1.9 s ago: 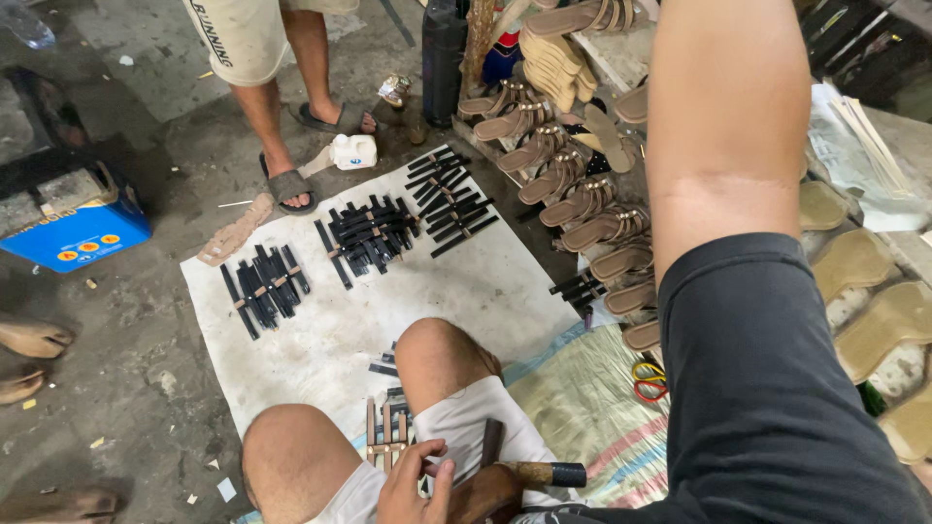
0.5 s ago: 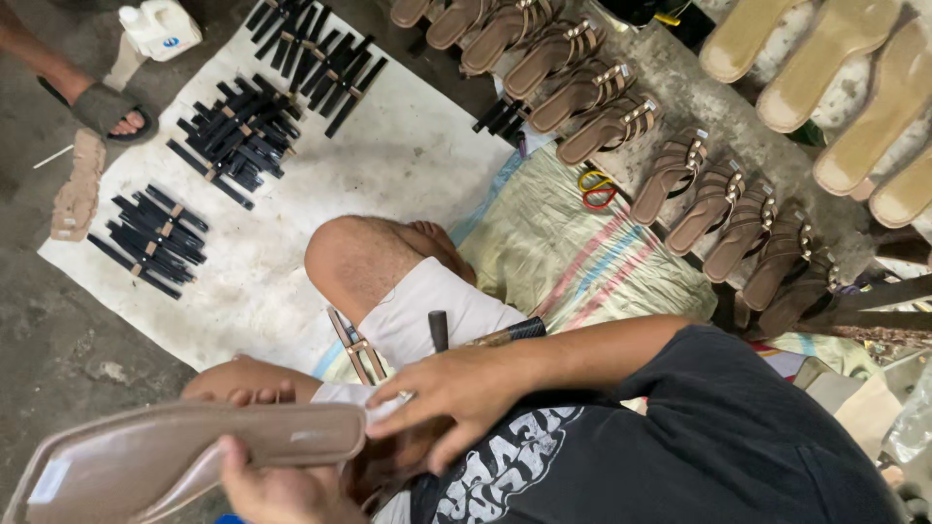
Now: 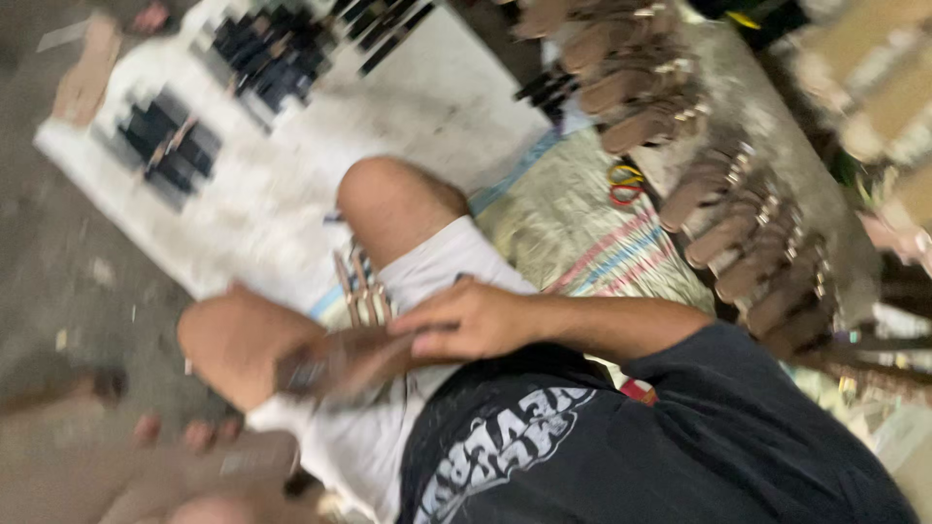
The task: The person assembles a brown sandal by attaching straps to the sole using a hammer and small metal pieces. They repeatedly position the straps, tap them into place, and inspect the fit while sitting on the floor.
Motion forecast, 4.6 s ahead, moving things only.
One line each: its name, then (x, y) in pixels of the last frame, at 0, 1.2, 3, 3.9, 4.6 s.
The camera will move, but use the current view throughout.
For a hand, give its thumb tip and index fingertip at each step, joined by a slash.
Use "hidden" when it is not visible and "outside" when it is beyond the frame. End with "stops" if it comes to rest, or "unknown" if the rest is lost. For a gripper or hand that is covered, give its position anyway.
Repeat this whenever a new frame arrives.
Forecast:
dark wooden shoe last: (357, 361) (407, 370) (324, 295) (370, 344) (360, 427)
brown sandal sole: (138, 477) (394, 351) (313, 290) (374, 291) (358, 335)
brown strap upper with pearl studs: hidden hidden (423, 102) (513, 125) (423, 363)
left hand: (116, 500)/(120, 427) (360, 361)/(438, 315) (318, 305)/(305, 304) (378, 322)/(349, 283) (347, 376)/(346, 317)
right hand: (426, 351)/(402, 328) (399, 259)/(388, 249) (414, 133)/(402, 120) (550, 108)/(540, 75) (428, 321)/(419, 302)

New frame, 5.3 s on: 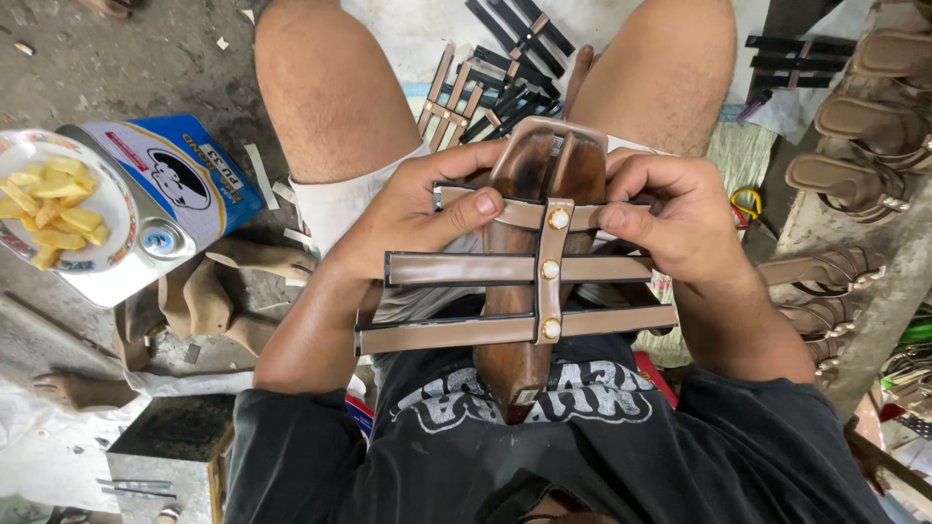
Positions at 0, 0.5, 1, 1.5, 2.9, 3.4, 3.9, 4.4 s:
dark wooden shoe last: (530, 262) (542, 287) (558, 280) (541, 281) (524, 303) (509, 238) (486, 248) (437, 285)
brown sandal sole: (542, 182) (563, 186) (585, 191) (551, 203) (530, 253) (507, 168) (484, 182) (457, 230)
brown strap upper with pearl studs: (549, 271) (585, 283) (604, 294) (560, 304) (499, 367) (524, 255) (476, 264) (390, 283)
left hand: (499, 202)/(526, 153) (508, 205)/(507, 195) (516, 194)/(528, 197) (487, 233)/(491, 207) (474, 330)/(519, 248) (461, 345)/(482, 213) (431, 301)/(476, 269) (411, 287)/(454, 283)
right hand: (604, 219)/(611, 216) (634, 227)/(649, 228) (660, 230)/(668, 224) (615, 247)/(641, 250) (562, 310)/(492, 238) (661, 314)/(644, 300) (580, 305)/(575, 290) (537, 334)/(536, 323)

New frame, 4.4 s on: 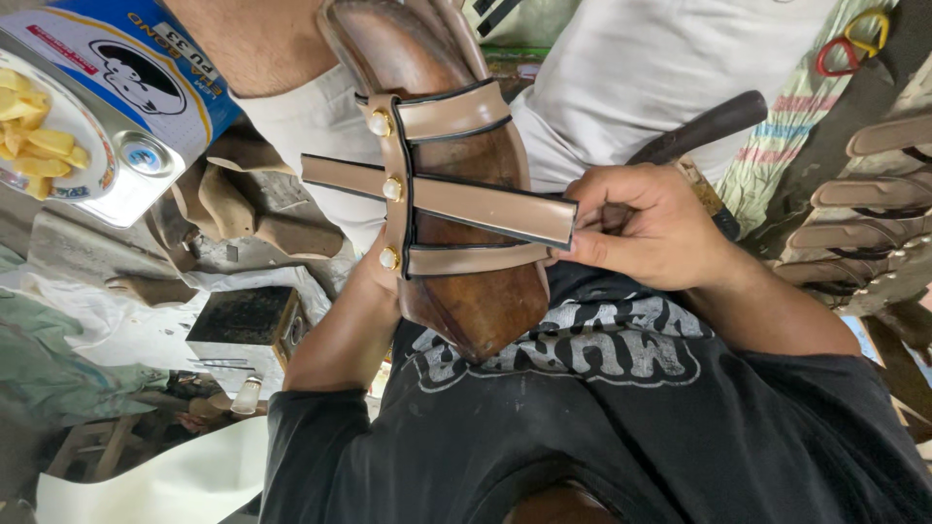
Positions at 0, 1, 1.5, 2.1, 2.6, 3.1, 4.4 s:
dark wooden shoe last: (454, 182) (626, 187) (715, 215) (733, 183) (739, 213) (745, 206) (485, 109)
brown sandal sole: (473, 109) (601, 102) (708, 133) (711, 86) (737, 120) (747, 129) (491, 17)
brown strap upper with pearl studs: (396, 189) (688, 189) (835, 174) (773, 197) (825, 180) (841, 183) (443, 115)
left hand: (423, 190)/(476, 176) (590, 283)/(532, 186) (540, 223)/(562, 224) (622, 294)/(559, 268) (570, 225)/(596, 232) (572, 225)/(589, 225) (382, 55)/(490, 43)
right hand: (574, 245)/(573, 232) (799, 32)/outside outside outside outside outside (632, 139)/(646, 114)

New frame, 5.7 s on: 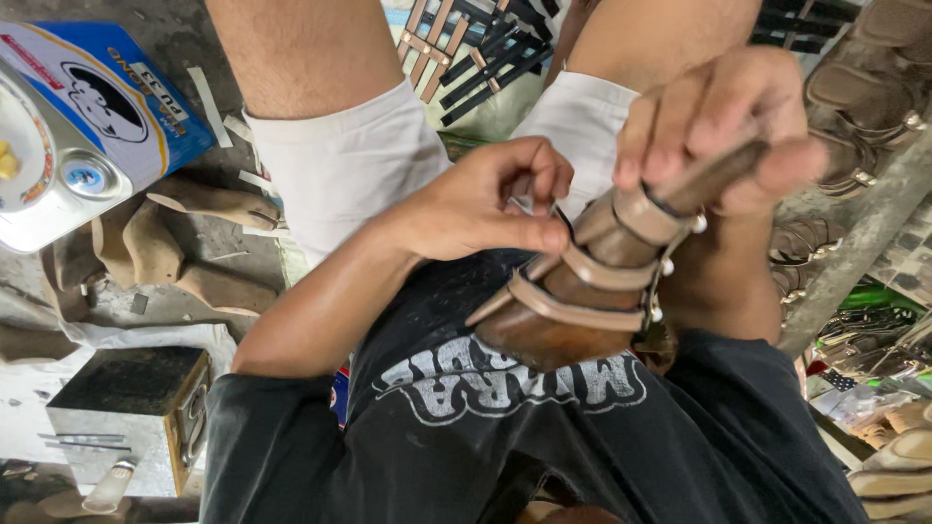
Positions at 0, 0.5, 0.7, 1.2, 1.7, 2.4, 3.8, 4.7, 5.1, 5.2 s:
dark wooden shoe last: (604, 269) (550, 117) (519, 30) hidden hidden hidden hidden (461, 71) stops
brown sandal sole: (582, 240) (594, 136) (532, 58) (511, 43) (532, 39) (528, 58) (526, 48) (482, 131) stops
brown strap upper with pearl studs: (641, 269) (610, 130) (562, 49) (558, 34) (581, 11) (577, 33) (569, 39) (525, 93) stops
hammer with wooden handle: (599, 230) (599, 230) (587, 224) (687, 262) (582, 130) (605, 174) (721, 211) (813, 159) (805, 93) (808, 98)
left hand: (562, 242)/(545, 205) (591, 156)/(573, 74) (511, 77)/outside (411, 42)/outside (439, 38)/outside (443, 68)/(408, 13) (413, 29)/outside (302, 38)/(304, 16) (246, 123)/(218, 131) (257, 124)/(223, 138)
right hand: (833, 168)/(703, 144) (651, 200)/(665, 160) (579, 252)/(597, 213) (695, 204)/(642, 209) (591, 169)/(585, 153) (591, 185)/(577, 182) (692, 253)/(702, 199) (791, 148)/(862, 108) outside/(900, 117) outside/(887, 118)

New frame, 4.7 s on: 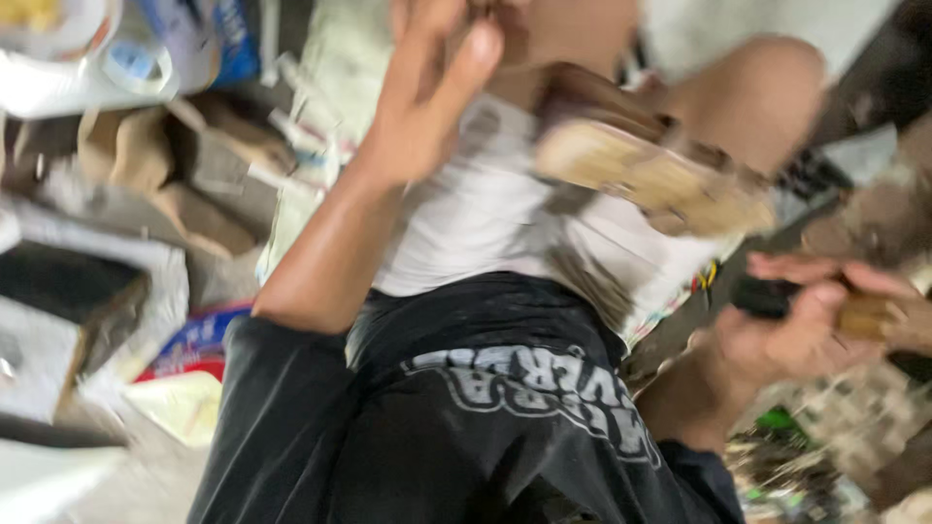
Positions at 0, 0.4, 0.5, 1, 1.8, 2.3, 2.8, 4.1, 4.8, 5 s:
dark wooden shoe last: (626, 109) (626, 109) (626, 109) (626, 109) (626, 109) (626, 109) (607, 113) hidden (571, 92) (579, 75)
brown sandal sole: (652, 178) (652, 178) (652, 178) (652, 178) (652, 178) (652, 178) (622, 170) (629, 154) (612, 83) (610, 63)
brown strap upper with pearl studs: (670, 146) (670, 146) (670, 146) (670, 146) (670, 146) (670, 146) (669, 168) (668, 223) (621, 77) (619, 60)
hammer with wooden handle: (859, 313) (896, 267) (894, 272) (799, 275) (542, 262) (900, 304) (811, 306) (680, 329) hidden hidden
long white strip: hidden hidden hidden hidden (475, 145) (668, 152) (622, 234) (623, 153) hidden hidden
thin white strip: hidden hidden hidden hidden (510, 133) (328, 122) (310, 49) stops
left hand: (470, 43)/(475, 23) (311, 74)/(280, 69) (320, 78)/(281, 77) (316, 70)/(260, 61) (436, 243)/(441, 180) (326, 137)/(306, 102) (525, 154)/(540, 72) (628, 191)/(739, 138) outside/(660, 25) outside
right hand: (826, 292)/(885, 281) outside/(911, 299) outside/(899, 295) (802, 233)/(780, 251) (470, 252)/(503, 249) (763, 277)/(810, 269) (697, 259)/(757, 277) (660, 298)/(642, 249) (603, 147)/(600, 155) (697, 168)/(700, 162)

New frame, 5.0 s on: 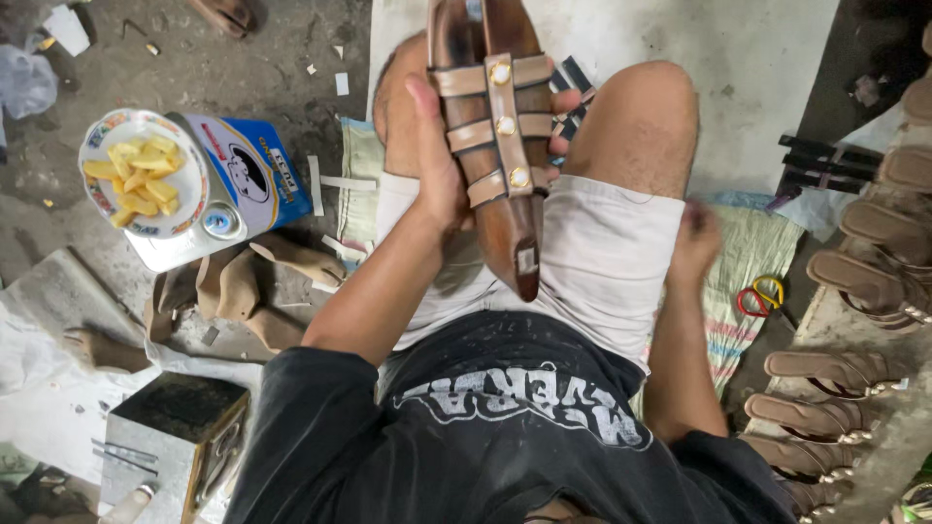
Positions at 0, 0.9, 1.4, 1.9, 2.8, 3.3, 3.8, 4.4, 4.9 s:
dark wooden shoe last: (498, 146) (517, 280) (510, 291) (510, 291) (510, 291) (510, 291) (532, 233) (532, 219) (524, 270)
brown sandal sole: (492, 131) (428, 77) (594, 179) (622, 181) hidden hidden hidden hidden hidden
brown strap upper with pearl studs: (505, 127) (420, 20) (598, 82) (644, 116) hidden hidden hidden hidden hidden
brown sandal sole: hidden hidden hidden hidden hidden outside (353, 69) (523, 166) (520, 207)
left hand: (402, 83)/(542, 71) outside (517, 9)/(662, 83) (547, 38)/(668, 78) (518, 96)/(535, 85) (560, 174)/(592, 112) (243, 118)/(339, 33) (474, 163)/(564, 186) (475, 187)/(534, 166)
right hand: (679, 192)/(684, 187) (580, 345)/(561, 281) (561, 272)/(557, 222) (581, 269)/(579, 221) unknown

